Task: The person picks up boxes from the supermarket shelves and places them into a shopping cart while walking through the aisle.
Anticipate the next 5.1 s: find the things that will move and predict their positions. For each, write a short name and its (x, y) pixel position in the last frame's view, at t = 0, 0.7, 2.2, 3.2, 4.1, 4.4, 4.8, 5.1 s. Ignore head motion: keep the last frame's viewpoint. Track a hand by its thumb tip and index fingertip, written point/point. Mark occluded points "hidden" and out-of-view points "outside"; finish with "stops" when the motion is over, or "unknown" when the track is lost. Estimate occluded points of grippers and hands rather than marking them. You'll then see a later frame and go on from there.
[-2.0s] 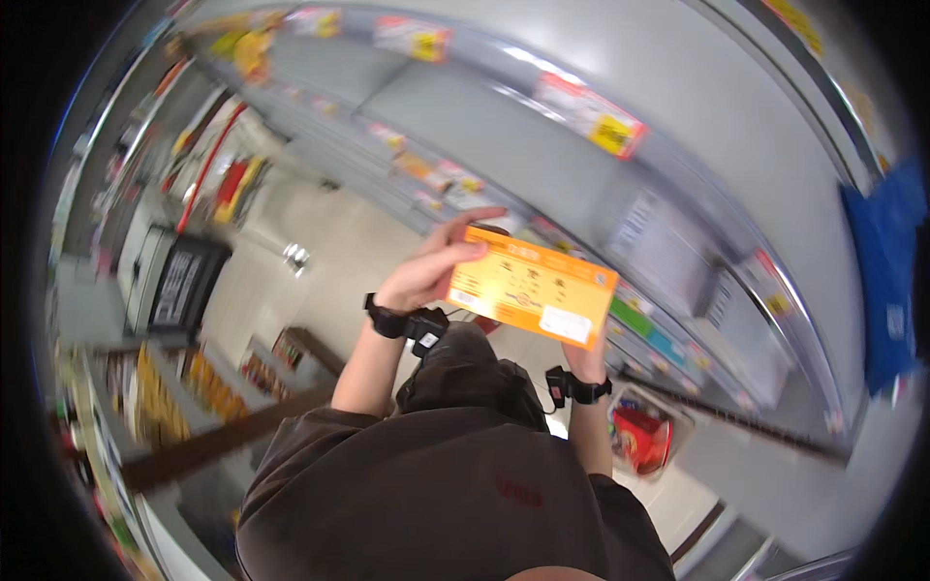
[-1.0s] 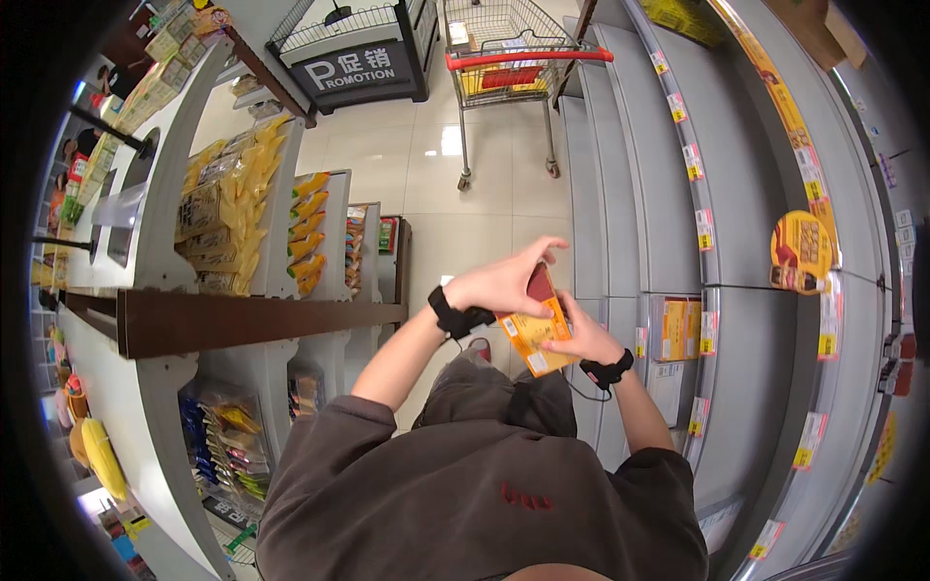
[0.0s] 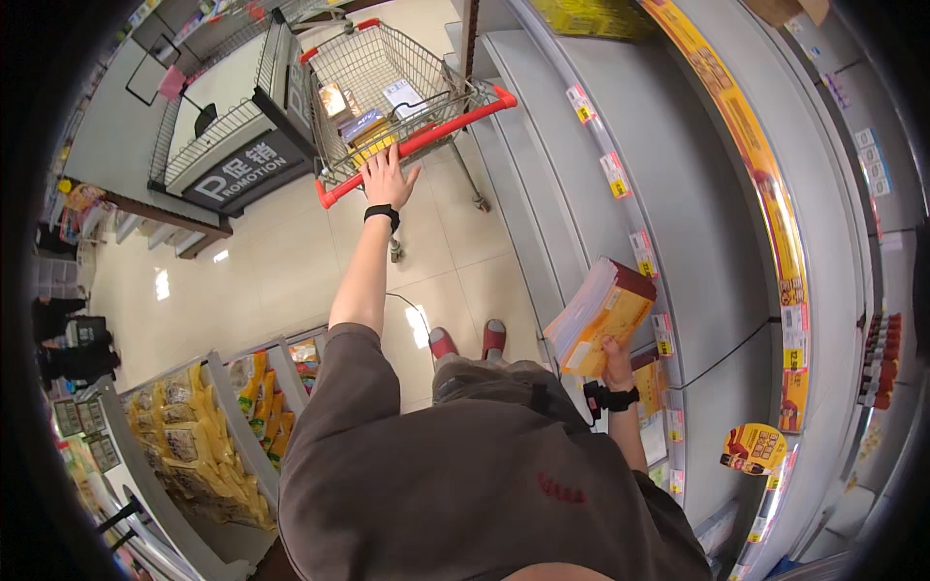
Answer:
stack of orange voucher pads: (602, 315) (562, 270) (343, 65) (352, 88) (338, 84) (348, 81) stops
shopping cart with red handle: (385, 102) (353, 140) (287, 159) (300, 146) (290, 149) (287, 142) (306, 144) (306, 144)
left hand: (419, 170)/(393, 144) (323, 211)/(310, 213) (312, 196)/(296, 206) (320, 203)/(303, 220) (325, 203)/(304, 212) (324, 202)/(297, 197) (361, 222)/(341, 204) (411, 256)/(402, 235)
right hand: (602, 337)/(607, 310) (566, 293)/(568, 266) (339, 68)/(360, 63) (356, 98)/(366, 82) (347, 91)/(348, 75) (355, 69)/(360, 53) (431, 126)/(435, 109) (472, 164)/(472, 154)

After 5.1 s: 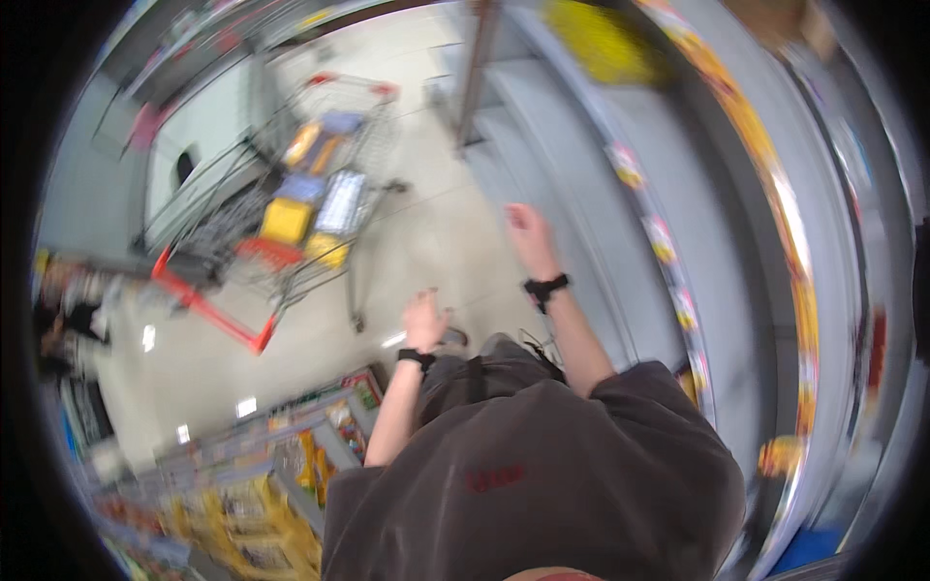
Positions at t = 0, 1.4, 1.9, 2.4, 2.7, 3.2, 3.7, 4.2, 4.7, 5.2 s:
stack of white receipt pads: hidden (742, 519) (742, 519) (732, 499) (737, 506) (741, 523) (742, 529) (742, 532) (745, 537) (711, 523)
left hand: (448, 313)/(434, 292) (669, 514)/(685, 506) (743, 492)/(748, 470) (744, 462)/(739, 450) (763, 466)/(764, 456) (732, 500)/(733, 481) (742, 497)/(739, 486) (740, 503)/(738, 494) (744, 506)/(743, 494) (688, 515)/(688, 482)
right hand: (510, 221)/(509, 209) (670, 545)/(672, 540) (745, 507)/(749, 502) (754, 480)/(761, 478) (760, 482)/(765, 479) (731, 515)/(737, 516) (724, 521)/(735, 522) (724, 529)/(734, 527) (727, 536)/(737, 531) (710, 528)/(715, 505)

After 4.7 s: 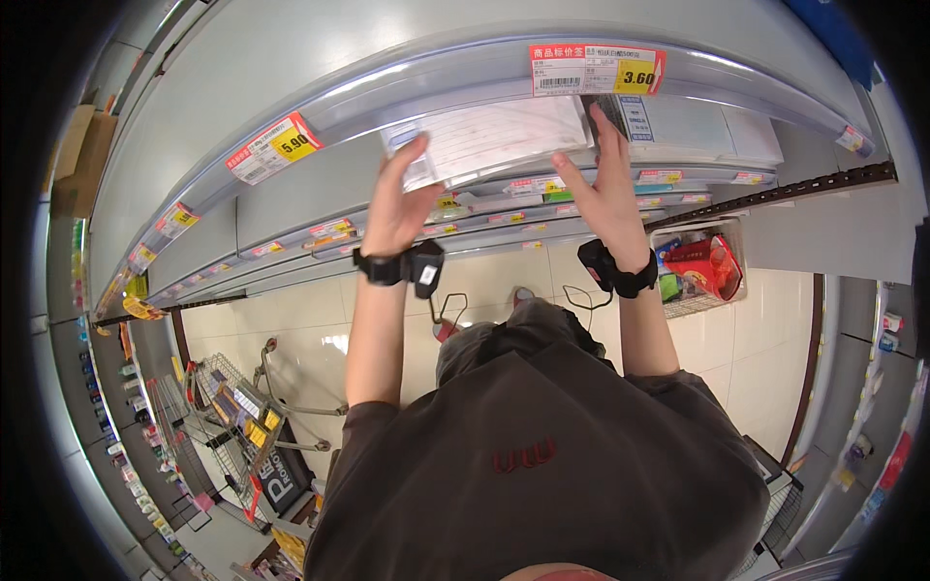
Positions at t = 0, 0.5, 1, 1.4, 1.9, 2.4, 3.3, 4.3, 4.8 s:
stack of white receipt pads: (487, 141) (365, 265) (288, 357) (253, 406) (214, 430) (200, 425) (232, 388) (244, 383) (251, 385)
shopping cart with red handle: (230, 421) (230, 421) (230, 421) (230, 421) (230, 421) (230, 421) (254, 423) (273, 418) (273, 418)
left hand: (419, 143)/(425, 131) (342, 303)/(328, 274) (281, 379)/(291, 358) (258, 427)/(251, 425) (221, 430)/(214, 440) (209, 434)/(198, 447) (243, 449)/(245, 464) (239, 431)/(244, 445) (242, 429)/(247, 443)
right hand: (557, 160)/(595, 117) (433, 237)/(449, 188) (307, 328)/(298, 298) (269, 371)/(248, 336) (223, 410)/(211, 418) (198, 408)/(191, 420) (229, 374)/(228, 386) (240, 381)/(241, 382) (246, 380)/(246, 385)

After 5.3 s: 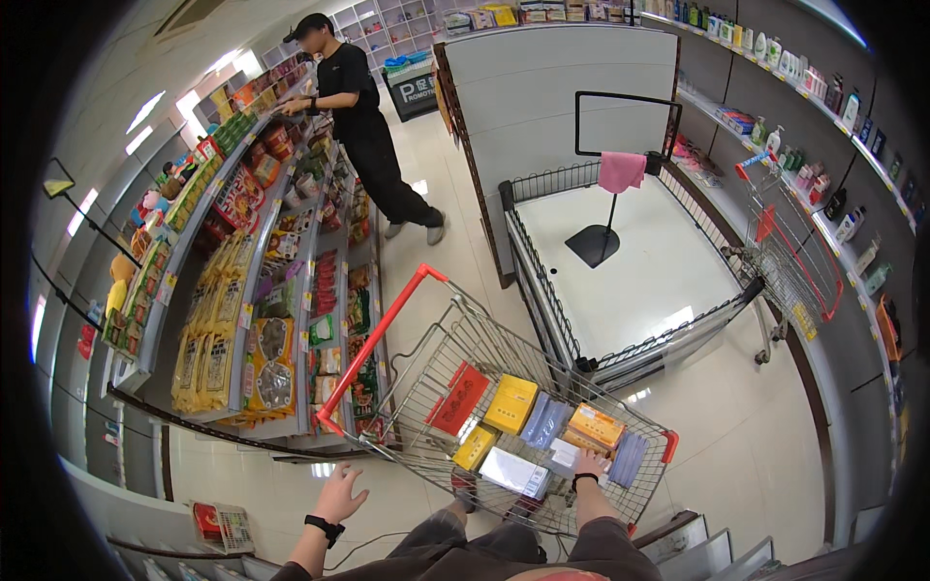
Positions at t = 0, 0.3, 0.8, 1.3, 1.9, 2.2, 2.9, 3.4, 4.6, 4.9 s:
stack of white receipt pads: (568, 458) (593, 444) (623, 407) stops
shopping cart with red handle: (509, 414) (513, 418) (509, 415) (460, 457) (460, 457) (460, 457) (476, 386) (458, 381) (397, 465) (381, 488)
left hand: (366, 495)/(359, 473) (384, 469)/(381, 450) (395, 477)/(399, 460) (390, 491)/(388, 487) outside/(336, 561) outside/(341, 573) (439, 371)/(447, 360) (438, 381)/(443, 376) (407, 477)/(425, 472) (392, 500)/(411, 481)
right hand: (578, 460)/(582, 450) (577, 466)/(588, 445) (562, 503)/(566, 513) outside outside outside outside/(244, 580) outside outside outside

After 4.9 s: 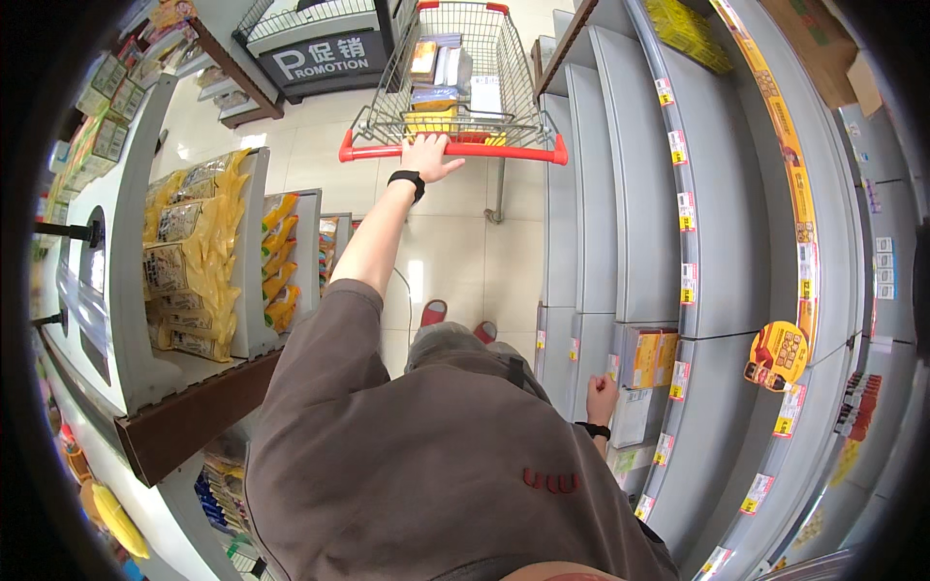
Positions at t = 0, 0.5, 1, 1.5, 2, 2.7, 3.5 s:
shopping cart with red handle: (455, 90) (479, 147) (473, 241) (474, 308) (471, 347) outside outside
left hand: (460, 164)/(444, 142) (463, 205)/(439, 196) (446, 267)/(425, 253) (441, 317)/(420, 285) (440, 342)/(419, 311) (633, 565)/(638, 545) (644, 564)/(643, 546)
right hand: (594, 378)/(599, 388) (586, 354)/(592, 362) outside outside outside outside outside

